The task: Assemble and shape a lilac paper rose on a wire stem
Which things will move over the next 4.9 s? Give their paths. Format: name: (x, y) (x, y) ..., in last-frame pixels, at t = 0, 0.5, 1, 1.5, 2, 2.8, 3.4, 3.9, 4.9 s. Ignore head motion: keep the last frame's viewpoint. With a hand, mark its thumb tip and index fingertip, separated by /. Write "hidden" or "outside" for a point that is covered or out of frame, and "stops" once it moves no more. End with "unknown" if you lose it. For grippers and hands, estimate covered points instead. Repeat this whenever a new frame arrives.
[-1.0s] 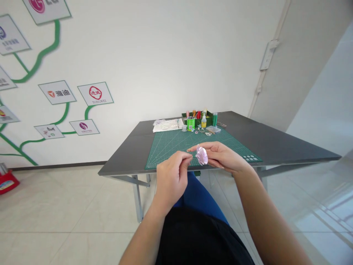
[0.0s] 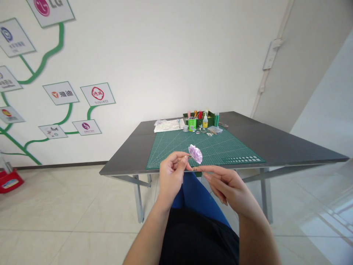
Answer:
lilac paper rose on wire stem: (195, 154) (181, 146) (179, 143) (197, 151) (202, 152) (203, 155) (202, 157) (207, 163) (208, 164)
thin green thread: hidden hidden hidden hidden (208, 186) (211, 190) (218, 190) (226, 190) hidden
left hand: (189, 155)/(190, 158) (183, 152)/(179, 161) (179, 149)/(178, 155) (189, 154)/(191, 154) (193, 158)/(195, 161) (193, 160)/(195, 165) (196, 162)/(193, 168) (203, 169)/(198, 173) (201, 168)/(198, 174)
right hand: (202, 173)/(192, 171) (215, 168)/(203, 160) (223, 159)/(226, 152) (195, 169)/(185, 156) (206, 166)/(197, 162) (210, 182)/(201, 185) (226, 184)/(218, 189) (217, 170)/(208, 175) (197, 154)/(190, 155)

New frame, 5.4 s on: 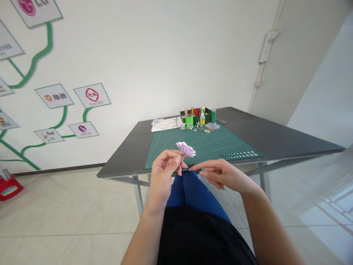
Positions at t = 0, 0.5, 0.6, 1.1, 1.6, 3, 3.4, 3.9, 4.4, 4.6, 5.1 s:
lilac paper rose on wire stem: (186, 149) (176, 143) (175, 143) (178, 144) (185, 147) (179, 150) (178, 149) (183, 144) (190, 130) (193, 124) (194, 104)
thin green thread: hidden hidden hidden hidden (206, 198) hidden hidden hidden (209, 190) (211, 195) hidden
left hand: (182, 157)/(181, 161) (176, 151)/(172, 157) (175, 151)/(172, 157) (177, 153)/(174, 158) (181, 154)/(180, 160) (173, 157)/(174, 163) (172, 156)/(174, 162) (173, 150)/(175, 156) (175, 135)/(178, 143) (176, 132)/(179, 140) (173, 114)/(175, 120)
right hand: (197, 173)/(188, 172) (208, 174)/(204, 172) (214, 169)/(211, 167) (245, 161)/(255, 160) (229, 160)/(228, 154) (193, 170)/(183, 168) (194, 174)/(182, 172) (199, 174)/(185, 170) (208, 162)/(190, 158) (212, 165)/(190, 162) (236, 157)/(194, 157)

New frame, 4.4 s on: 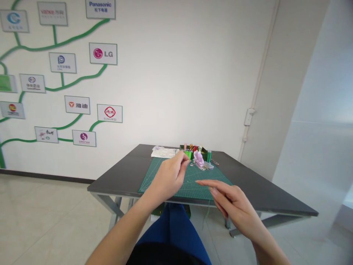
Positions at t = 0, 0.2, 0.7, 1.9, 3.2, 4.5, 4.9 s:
lilac paper rose on wire stem: (199, 160) (202, 156) (205, 144) (258, 125) (228, 93) (225, 107) (229, 105)
thin green thread: (207, 212) (210, 212) hidden hidden (224, 128) (234, 118) (227, 126)
left hand: (187, 161)/(188, 168) (190, 159)/(191, 165) (190, 147)/(190, 151) (227, 123)/(226, 130) (207, 98)/(209, 101) (204, 110)/(208, 113) (210, 107)/(211, 112)
right hand: (209, 186)/(194, 183) (212, 187)/(196, 184) (228, 182)/(201, 179) unknown

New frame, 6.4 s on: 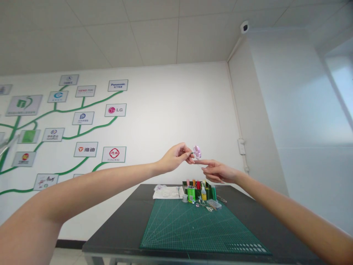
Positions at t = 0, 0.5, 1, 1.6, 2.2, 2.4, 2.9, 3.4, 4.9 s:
lilac paper rose on wire stem: (197, 152) (192, 155) (193, 154) (194, 163) (192, 184) (192, 194) (195, 217) (202, 234) (202, 223)
thin green thread: hidden (193, 174) (194, 175) (188, 209) (186, 241) (189, 250) (190, 252) hidden hidden
left hand: (196, 153)/(190, 155) (191, 156)/(185, 158) (192, 154)/(186, 156) (192, 164)/(187, 166) (186, 188)/(185, 194) (184, 197)/(187, 202) (184, 220)/(188, 224) (190, 230)/(194, 235) (190, 220)/(194, 227)
right hand: (201, 170)/(188, 163) (209, 173)/(199, 169) (209, 174)/(205, 166) (194, 176)/(187, 175) (200, 203)/(191, 201) (200, 213)/(190, 211) (200, 239)/(190, 242) (209, 236)/(198, 232) (200, 225)/(191, 223)

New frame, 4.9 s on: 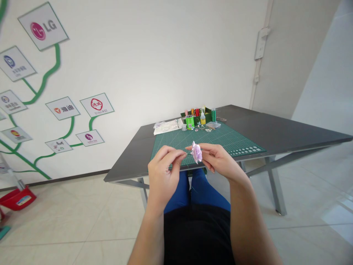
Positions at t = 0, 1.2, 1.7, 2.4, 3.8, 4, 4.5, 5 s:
lilac paper rose on wire stem: (196, 152) (197, 153) (192, 148) (196, 151) (204, 144) (202, 140) (202, 131) (202, 129)
thin green thread: hidden hidden (186, 161) (190, 171) (188, 183) (189, 177) (188, 175) (190, 180)
left hand: (182, 153)/(188, 157) (184, 155)/(188, 158) (181, 153)/(185, 155) (183, 154)/(188, 156) (190, 147)/(195, 152) (190, 143)/(193, 148) (193, 135)/(193, 142) (196, 134)/(193, 140)
right hand: (195, 152)/(186, 150) (196, 158)/(189, 160) (197, 169)/(187, 171) (210, 180)/(196, 179) (194, 140)/(185, 138) (195, 142)/(188, 141) (199, 144)/(192, 143) (208, 147)/(200, 144)

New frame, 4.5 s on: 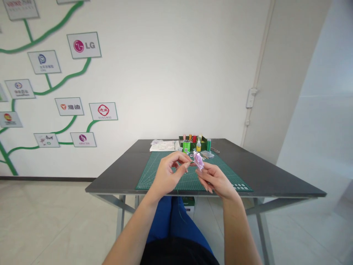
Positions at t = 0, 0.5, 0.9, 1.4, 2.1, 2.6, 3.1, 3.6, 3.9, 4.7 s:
lilac paper rose on wire stem: (199, 160) (199, 159) (191, 162) (188, 166) (189, 171) (196, 176) (199, 178) (200, 180) (196, 172) (187, 165)
thin green thread: (178, 200) (180, 207) hidden hidden (173, 218) (175, 216) (189, 163) (191, 167) (178, 213) (177, 206)
left hand: (190, 163)/(189, 168) (194, 162)/(189, 167) (186, 165)/(183, 170) (180, 171)/(180, 176) (180, 175)/(182, 180) (186, 177)/(188, 182) (188, 177)/(190, 183) (190, 178)/(192, 184) (185, 172)/(187, 178) (183, 168)/(179, 172)
right hand: (194, 172)/(187, 168) (201, 176)/(194, 171) (210, 175)/(210, 171) (180, 186)/(177, 172) (194, 186)/(187, 186) (199, 164)/(191, 166) (194, 155)/(186, 152) (191, 156)/(185, 155) (187, 168)/(182, 168) (195, 195)/(190, 197)

